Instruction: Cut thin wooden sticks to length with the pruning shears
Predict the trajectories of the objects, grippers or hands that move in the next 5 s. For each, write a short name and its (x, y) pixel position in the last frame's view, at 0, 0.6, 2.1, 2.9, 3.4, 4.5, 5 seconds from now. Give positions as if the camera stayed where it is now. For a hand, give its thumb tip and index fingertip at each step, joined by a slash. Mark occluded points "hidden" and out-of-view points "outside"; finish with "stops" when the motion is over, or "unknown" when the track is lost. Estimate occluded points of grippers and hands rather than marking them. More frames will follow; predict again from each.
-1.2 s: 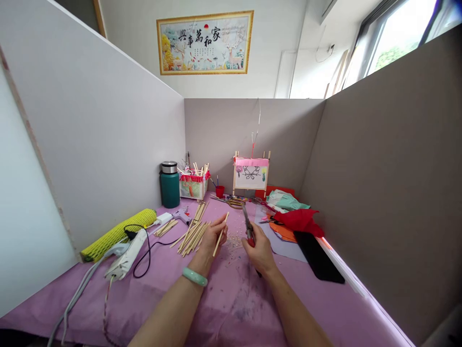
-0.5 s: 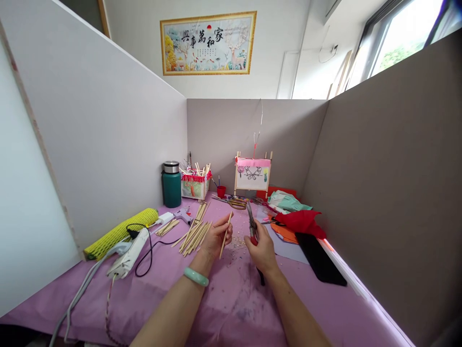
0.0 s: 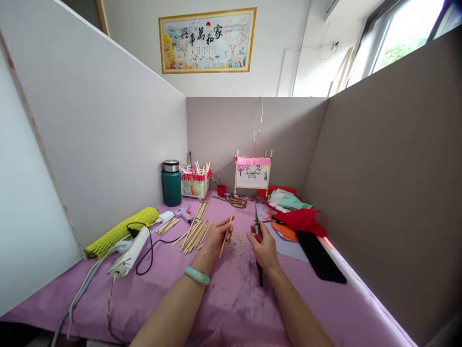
red-handled pruning shears: (258, 234) (259, 235) (259, 233) (259, 233) (260, 233) (253, 245) (263, 243)
bunch of short wooden sticks: (196, 236) (200, 227) (214, 229) (192, 225) (202, 226) (223, 217) (212, 209)
short wooden stick: (226, 236) (210, 238) hidden hidden hidden hidden hidden
left hand: (233, 223)/(235, 217) (208, 228)/(198, 221) (221, 234)/(215, 233) (204, 217)/(198, 215) (214, 218)/(208, 219) (242, 218)/(235, 213) (221, 211)/(214, 214)
right hand: (249, 231)/(253, 219) (249, 232)/(254, 219) (250, 233)/(253, 219) (249, 233)/(253, 219) (249, 232)/(253, 219) (250, 250)/(231, 240) (248, 246)/(237, 232)

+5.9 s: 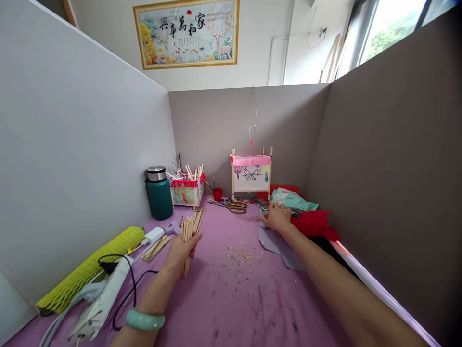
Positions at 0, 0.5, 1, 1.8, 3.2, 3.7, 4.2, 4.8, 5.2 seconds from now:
bunch of short wooden sticks: (187, 241) (183, 222) (198, 225) (196, 225) (197, 223) (198, 228) (191, 230) stops
left hand: (203, 232)/(197, 238) (194, 227)/(190, 230) (196, 225)/(197, 221) (191, 227)/(196, 225) (203, 220)/(200, 229) (207, 223)/(198, 236) (205, 221)/(202, 233) (207, 222)/(204, 229) (207, 222)/(202, 228)
right hand: (260, 217)/(269, 209) (252, 214)/(254, 212) (231, 214)/(231, 214) (215, 204)/(219, 203) (185, 212)/(193, 216) unknown

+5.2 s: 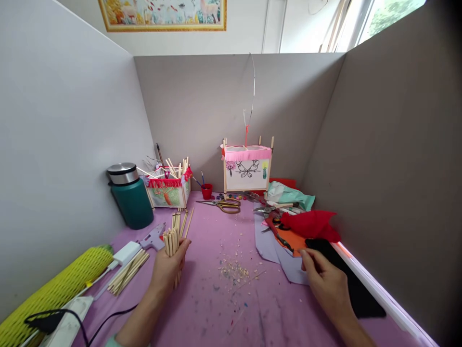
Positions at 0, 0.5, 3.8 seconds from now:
bunch of short wooden sticks: (172, 249) (177, 251) (140, 247)
long wooden stick: (189, 224) (189, 224) (188, 249)
left hand: (192, 239)/(188, 245) (196, 243)/(194, 249) (157, 229)/(154, 243)
right hand: (302, 254)/(300, 255) (265, 250)/(263, 255) (186, 247)/(184, 232)

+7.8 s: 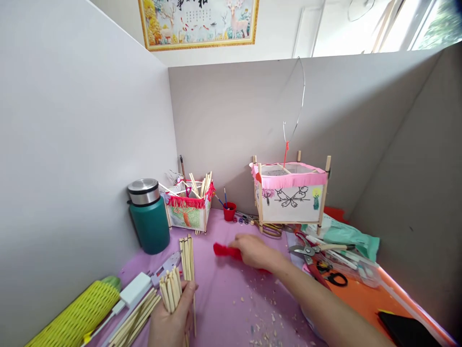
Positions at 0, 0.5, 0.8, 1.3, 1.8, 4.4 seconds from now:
red cloth: (232, 253) (237, 256) (244, 235) (260, 256) (260, 254) (279, 267)
right hand: (244, 253)/(234, 253) (248, 253)/(238, 250) (248, 240)/(240, 237) (257, 249)/(252, 250) (267, 253)/(261, 251) (292, 288)/(283, 285)

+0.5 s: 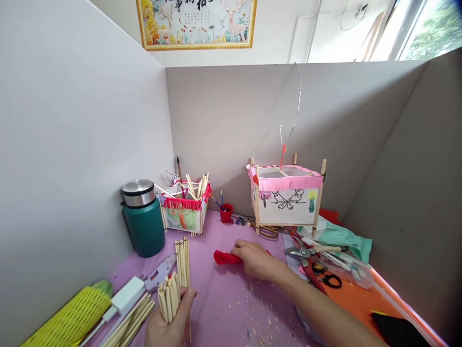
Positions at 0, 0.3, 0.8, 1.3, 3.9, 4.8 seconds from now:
red cloth: (232, 258) (240, 236) (254, 256) (254, 254) (272, 265) outside
right hand: (244, 255)/(234, 252) (244, 242)/(236, 239) (253, 251)/(248, 252) (263, 255)/(257, 253) (287, 290)/(279, 287) outside

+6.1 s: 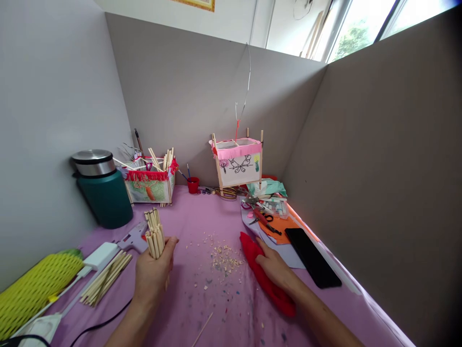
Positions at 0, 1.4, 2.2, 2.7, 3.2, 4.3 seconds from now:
bunch of short wooden sticks: (157, 245) (150, 242) (137, 247) (149, 241) (166, 246) (174, 226)
red cloth: (261, 270) (214, 225) (186, 214) (183, 226) (215, 230) (268, 273)
left hand: (179, 236)/(173, 246) (170, 232)/(167, 242) (159, 232)/(156, 240) (158, 241)/(158, 244) (160, 253)/(161, 255) (189, 233)/(179, 223)
right hand: (261, 256)/(255, 236) (219, 226)/(215, 226) (193, 213)/(186, 214) (194, 229)/(183, 232) (222, 237)/(211, 238) (274, 280)/(261, 267)

